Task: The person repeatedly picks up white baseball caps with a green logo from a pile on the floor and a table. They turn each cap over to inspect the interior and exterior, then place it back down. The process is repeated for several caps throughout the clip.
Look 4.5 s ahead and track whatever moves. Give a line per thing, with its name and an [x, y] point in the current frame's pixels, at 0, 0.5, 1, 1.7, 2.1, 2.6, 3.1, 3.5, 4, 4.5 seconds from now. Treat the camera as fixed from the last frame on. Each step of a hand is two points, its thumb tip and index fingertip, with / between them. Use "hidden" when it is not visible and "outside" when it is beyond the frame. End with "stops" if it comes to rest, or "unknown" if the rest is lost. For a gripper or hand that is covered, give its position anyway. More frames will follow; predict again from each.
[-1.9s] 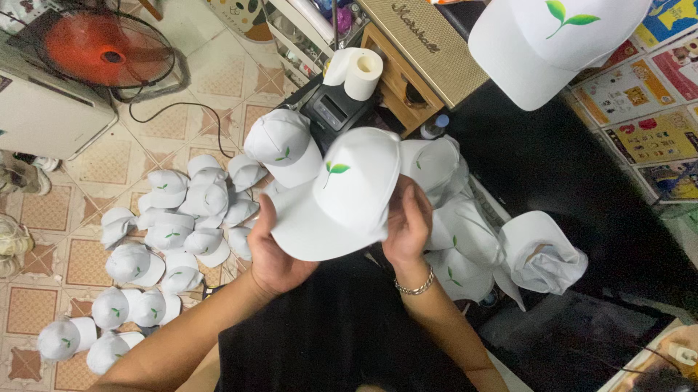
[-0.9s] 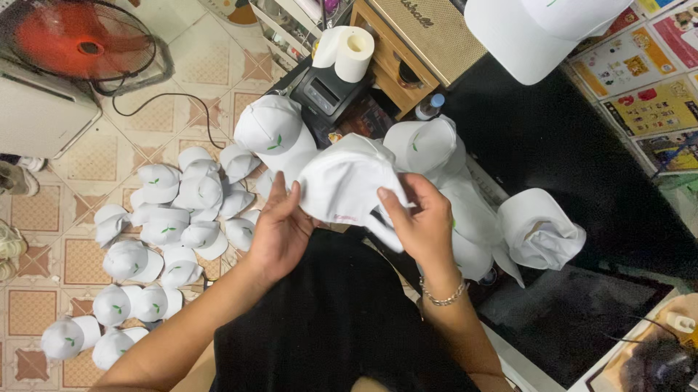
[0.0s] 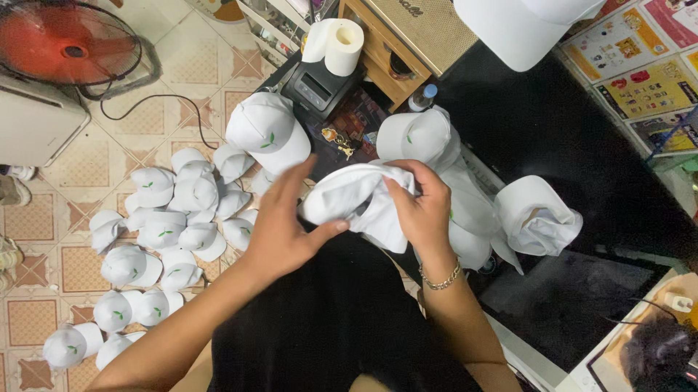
white cap with green logo: [360, 203] [342, 206] [342, 206] [348, 197] [351, 191] [357, 193] [352, 203] [342, 187] [357, 200] [345, 236]
left hand: [344, 224]/[310, 157] [308, 201]/[316, 167] [300, 194]/[324, 170] [299, 186]/[312, 170] [356, 217]/[360, 191] [342, 220]/[363, 188] [347, 220]/[365, 203] [378, 239]/[372, 191] [325, 184]/[344, 193] [307, 176]/[322, 178]
right hand: [387, 180]/[389, 166] [358, 210]/[363, 183] [378, 206]/[382, 177] [388, 204]/[390, 177] [391, 192]/[394, 180] [397, 194]/[396, 178] [396, 193]/[390, 190] [380, 204]/[387, 184] [422, 188]/[406, 174] [413, 197]/[393, 193]

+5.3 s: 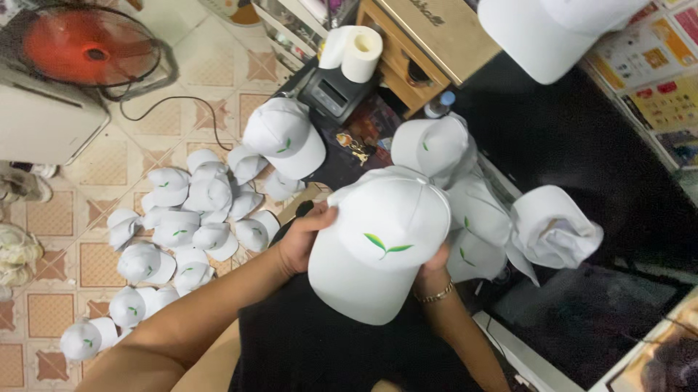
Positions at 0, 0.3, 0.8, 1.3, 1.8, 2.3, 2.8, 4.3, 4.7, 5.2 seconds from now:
white cap with green logo: [380, 240] [372, 230] [341, 169] [376, 165] [368, 164] [374, 169] [358, 205] [379, 230] [398, 212] [389, 207]
left hand: [335, 208]/[360, 201] [323, 178]/[353, 179] [341, 172]/[337, 168] [363, 203]/[385, 164] [368, 214]/[389, 185] [384, 261]/[371, 178] [314, 199]/[344, 199] [333, 187]/[348, 188] [275, 179]/[280, 176] [269, 159]/[267, 153]
right hand: [434, 215]/[404, 198] [436, 205]/[404, 192] [347, 256]/[376, 219] [395, 221]/[398, 208] [395, 221]/[401, 209] [396, 228]/[404, 216] [439, 207]/[437, 178] [447, 222]/[408, 199] [445, 205]/[418, 185] [430, 199]/[408, 187]

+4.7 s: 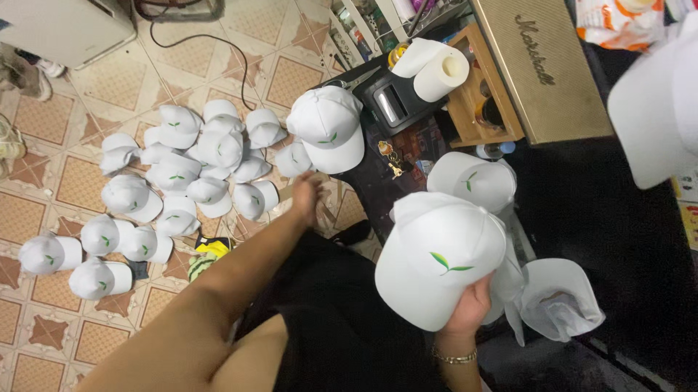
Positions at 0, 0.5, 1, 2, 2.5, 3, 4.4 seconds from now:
white cap with green logo: [440, 257] [432, 248] [433, 247] [378, 223] [386, 244] [398, 279] hidden
stack of white caps: [326, 127] [323, 121] [313, 120] [371, 200] [384, 217] [406, 245] [371, 244]
left hand: [316, 173]/[319, 169] [312, 145]/[309, 138] [295, 137]/[302, 130] [322, 199]/[356, 195] [340, 215]/[366, 216] [355, 228]/[371, 210] [332, 197]/[365, 202]
right hand: [493, 270]/[467, 237] [480, 259]/[457, 235] [482, 254]/[463, 230] [437, 221]/[428, 194] [447, 236]/[442, 214] [476, 262]/[470, 224] [433, 227]/[409, 215]

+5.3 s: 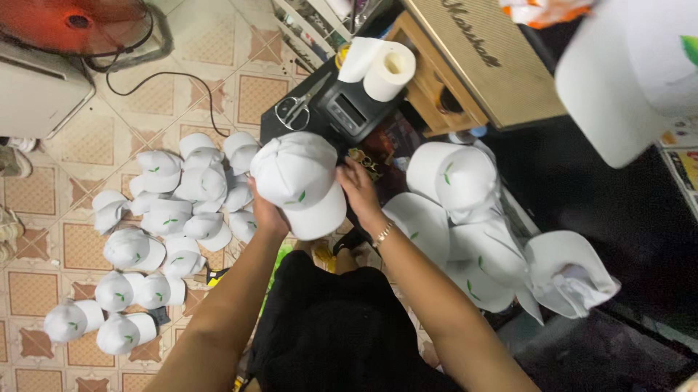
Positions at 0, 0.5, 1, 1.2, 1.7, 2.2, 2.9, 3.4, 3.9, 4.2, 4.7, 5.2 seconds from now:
stack of white caps: [298, 183] [286, 150] [283, 189] [288, 186] [273, 146] [298, 135] [304, 149] stops
white cap with green logo: [453, 176] [453, 176] [453, 176] [453, 176] [453, 176] [453, 176] [486, 171] [429, 238] [432, 262] [431, 258] [413, 247] [401, 268]
left hand: [248, 180]/[275, 166] [234, 157]/[258, 140] [219, 161]/[260, 145] [223, 160]/[263, 144] [226, 159]/[246, 136] [253, 133]/[275, 144] [321, 179]/[288, 168] [401, 253]/[410, 206] [423, 270]/[416, 219] [403, 296]/[414, 255] [400, 290]/[416, 269] [431, 250]/[445, 244]
right hand: [340, 169]/[345, 157] [383, 225]/[383, 210] [412, 233]/[414, 219] [416, 236]/[418, 221] [531, 167]/[579, 161] [477, 203]/[505, 200] [496, 213]/[492, 217] [453, 290]/[459, 264] [463, 287]/[463, 271] [457, 292]/[461, 276] [434, 293]/[458, 274] [424, 290]/[447, 273]

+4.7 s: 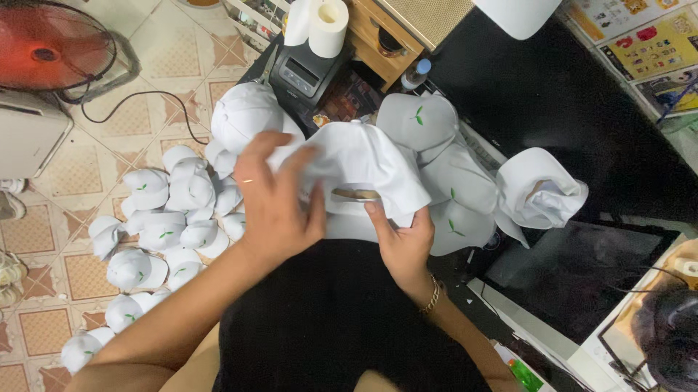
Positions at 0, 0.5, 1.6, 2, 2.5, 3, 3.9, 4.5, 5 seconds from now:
white cap with green logo: [360, 180] [343, 198] [363, 174] [355, 163] [341, 154] [347, 171] [324, 176] [322, 215] [338, 221]
left hand: [316, 184]/[313, 148] [335, 139]/[345, 129] [326, 182]/[296, 113] [314, 173]/[290, 122] [334, 198]/[354, 175] [316, 171]/[302, 128] [320, 158]/[334, 155] [269, 154]/[319, 148] [290, 131]/[306, 149]
right hand: [372, 203]/[392, 183] [360, 200]/[380, 181] [388, 189]/[403, 174] [378, 183]/[398, 170] [359, 192]/[377, 170] [378, 190]/[385, 175] [347, 204]/[340, 188] [392, 159]/[361, 161] [411, 171]/[378, 156]

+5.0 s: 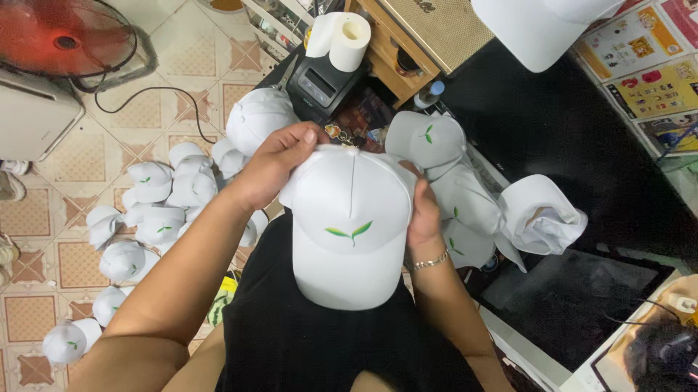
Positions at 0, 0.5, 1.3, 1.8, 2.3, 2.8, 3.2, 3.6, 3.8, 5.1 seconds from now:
white cap with green logo: [349, 223] [355, 230] [378, 308] [394, 295] [353, 208] [392, 146] [382, 152] [383, 157] [375, 158] [360, 211]
left hand: [313, 133]/[326, 152] [240, 139]/[302, 164] [276, 255]/[290, 278] [267, 302]/[333, 285] [310, 179]/[339, 177] [413, 242]/[408, 174] [358, 184]/[373, 152] [358, 182]/[369, 149] [355, 192]/[377, 159] [387, 178]/[372, 156]
right hand: [423, 181]/[391, 165] [459, 217]/[406, 194] [477, 317]/[440, 314] [493, 255]/[458, 268] [394, 179]/[378, 174] [392, 209]/[380, 187] [369, 211]/[368, 200] [373, 209]/[371, 196] [373, 212]/[373, 200] [396, 211]/[398, 199]

